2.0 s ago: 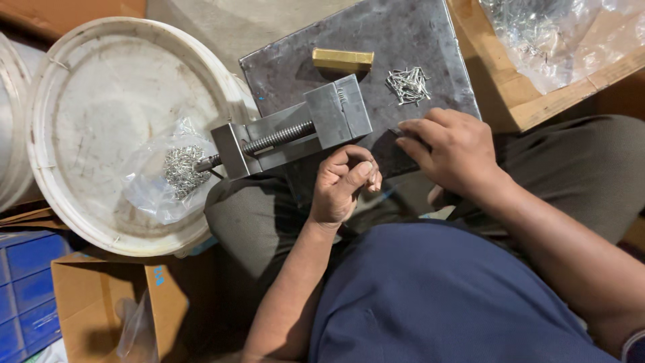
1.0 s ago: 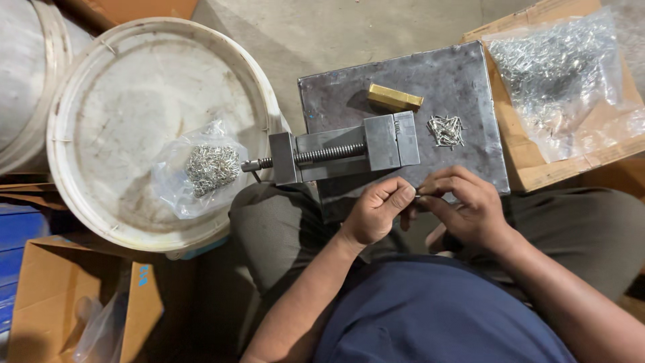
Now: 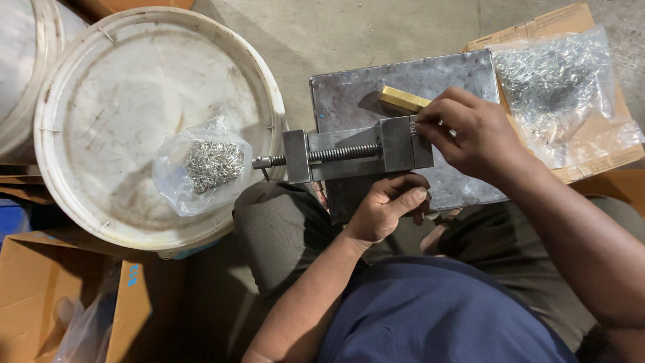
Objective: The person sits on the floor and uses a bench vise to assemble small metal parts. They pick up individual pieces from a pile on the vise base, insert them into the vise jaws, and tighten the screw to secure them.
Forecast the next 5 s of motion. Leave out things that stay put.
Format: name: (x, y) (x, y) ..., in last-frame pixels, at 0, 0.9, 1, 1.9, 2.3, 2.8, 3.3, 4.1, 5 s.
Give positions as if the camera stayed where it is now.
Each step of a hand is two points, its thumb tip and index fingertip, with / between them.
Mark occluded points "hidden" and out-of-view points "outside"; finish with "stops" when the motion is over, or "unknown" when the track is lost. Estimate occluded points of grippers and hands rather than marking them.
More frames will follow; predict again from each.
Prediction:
small silver metal pin: hidden hidden hidden (434, 198) (433, 206) (432, 211) (429, 151) hidden hidden
left hand: (420, 192)/(430, 191) (412, 202)/(421, 199) (411, 202)/(420, 201) (429, 209)/(432, 197) (432, 215)/(431, 206) (433, 223)/(429, 216) (423, 206)/(427, 201) stops
right hand: (420, 128)/(424, 121) (457, 158)/(463, 147) (453, 167)/(458, 162) (451, 196)/(449, 179) (435, 208)/(435, 200) (443, 218)/(440, 206) (436, 157)/(441, 151) (448, 135)/(448, 126) (458, 163)/(465, 157)

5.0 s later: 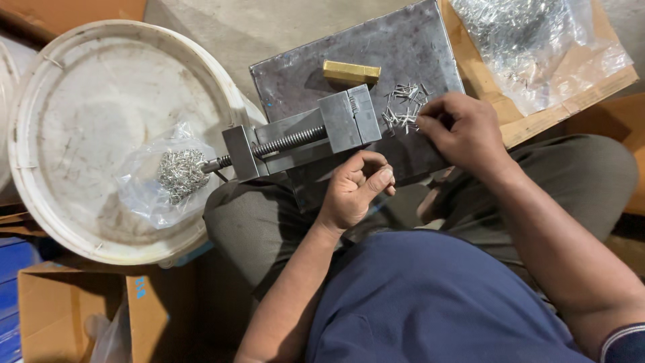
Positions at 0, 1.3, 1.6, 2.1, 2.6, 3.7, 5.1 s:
small silver metal pin: hidden (426, 137) (424, 133) (430, 140) (407, 156) (353, 109) hidden
left hand: (387, 174)/(389, 169) (415, 136)/(424, 138) (420, 138)/(426, 138) (425, 143)/(428, 142) (398, 151)/(405, 154) (378, 155)/(388, 163) (389, 167)/(393, 153)
right hand: (419, 119)/(426, 111) (439, 138)/(434, 126) (432, 141)/(430, 135) (437, 146)/(445, 139) (419, 164)/(420, 154) (362, 112)/(360, 103) (400, 175)/(403, 167)

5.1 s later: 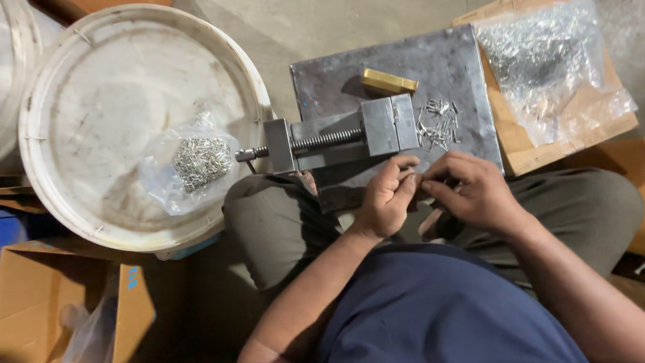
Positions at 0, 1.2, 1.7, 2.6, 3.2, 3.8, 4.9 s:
small silver metal pin: (418, 179) (397, 119) (398, 112) (396, 111) (431, 179) (420, 183) (395, 115)
left hand: (416, 178)/(420, 165) (416, 173)/(423, 171) (417, 173)/(425, 170) (417, 174)/(425, 168) (431, 192)/(423, 170) (418, 192)/(425, 166) (415, 172)/(413, 167)
right hand: (427, 186)/(432, 179) (406, 122)/(409, 114) (404, 115)/(410, 108) (400, 116)/(409, 109) (441, 177)/(437, 176) (430, 188)/(436, 181) (401, 118)/(406, 109)

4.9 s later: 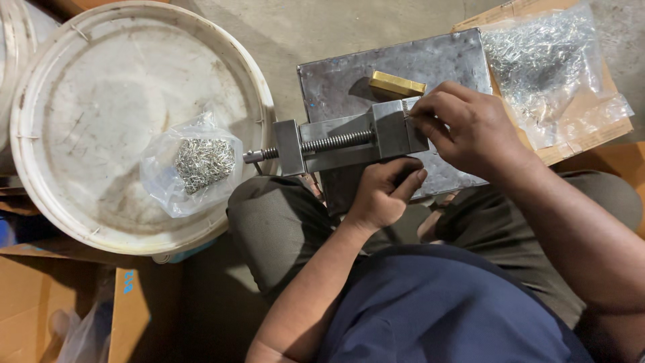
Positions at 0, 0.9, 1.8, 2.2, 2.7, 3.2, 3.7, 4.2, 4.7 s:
small silver metal pin: hidden hidden (433, 177) (430, 179) (419, 167) (424, 119) (409, 118) hidden hidden
left hand: (426, 174)/(423, 169) (421, 177)/(419, 168) (434, 184)/(431, 177) (426, 179)/(425, 183) (412, 171)/(417, 183) (422, 178)/(428, 178) (428, 180)/(430, 179) (425, 183)/(425, 179) (426, 183)/(422, 178)
right hand: (413, 120)/(419, 111) (436, 192)/(439, 159) (440, 174)/(439, 176) (438, 183)/(436, 181) (427, 176)/(430, 162) (432, 122)/(436, 116) (415, 122)/(419, 115) (482, 137)/(484, 130) (460, 133)/(463, 130)

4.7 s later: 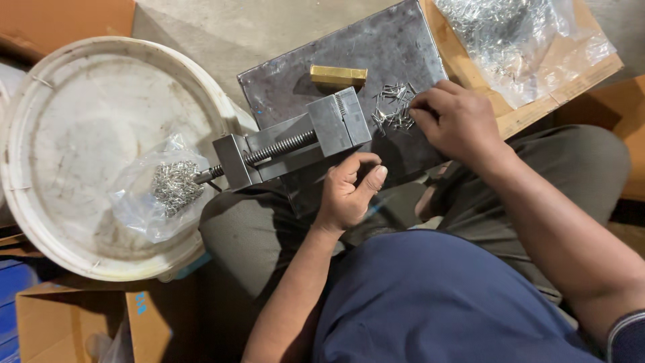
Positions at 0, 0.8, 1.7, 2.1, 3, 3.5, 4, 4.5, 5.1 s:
small silver metal pin: hidden (390, 156) (352, 109) (353, 109) hidden hidden hidden hidden hidden
small silver metal pin: hidden hidden hidden hidden hidden hidden (386, 156) (382, 140) (349, 107)
left hand: (383, 170)/(380, 165) (386, 163)/(388, 156) (387, 163)/(389, 152) (388, 164)/(390, 152) (383, 168)/(380, 158) (383, 168)/(381, 159) (389, 165)/(387, 159) (383, 166)/(390, 159) (386, 166)/(392, 155)
right hand: (413, 111)/(416, 107) (399, 149)/(401, 146) (362, 109)/(364, 102) (359, 110)/(365, 100) (434, 100)/(436, 90) (414, 98)/(416, 90) (392, 154)/(395, 149) (388, 138)/(389, 133) (359, 109)/(359, 101)

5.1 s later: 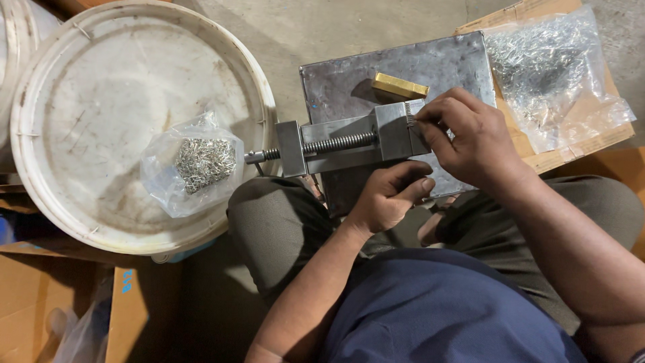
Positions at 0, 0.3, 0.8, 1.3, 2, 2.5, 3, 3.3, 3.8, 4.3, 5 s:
small silver metal pin: hidden hidden hidden hidden hidden (434, 180) (429, 180) (429, 152) (427, 173) (413, 123) (412, 122)
left hand: (429, 185)/(433, 176) (430, 184)/(433, 175) (430, 184)/(434, 175) (424, 187)/(425, 177) (426, 187)/(426, 177) (429, 183)/(429, 183) (421, 187)/(421, 193) (413, 174)/(420, 181) (419, 183)/(420, 190) (421, 180)/(423, 189) (424, 180)/(425, 191)
right hand: (421, 125)/(424, 117) (420, 125)/(423, 115) (426, 126)/(425, 114) (475, 146)/(477, 138) (462, 135)/(466, 129) (447, 176)/(443, 183) (439, 179)/(437, 176) (439, 154)/(438, 150) (436, 171)/(435, 170) (422, 126)/(426, 119) (419, 124)/(422, 119)

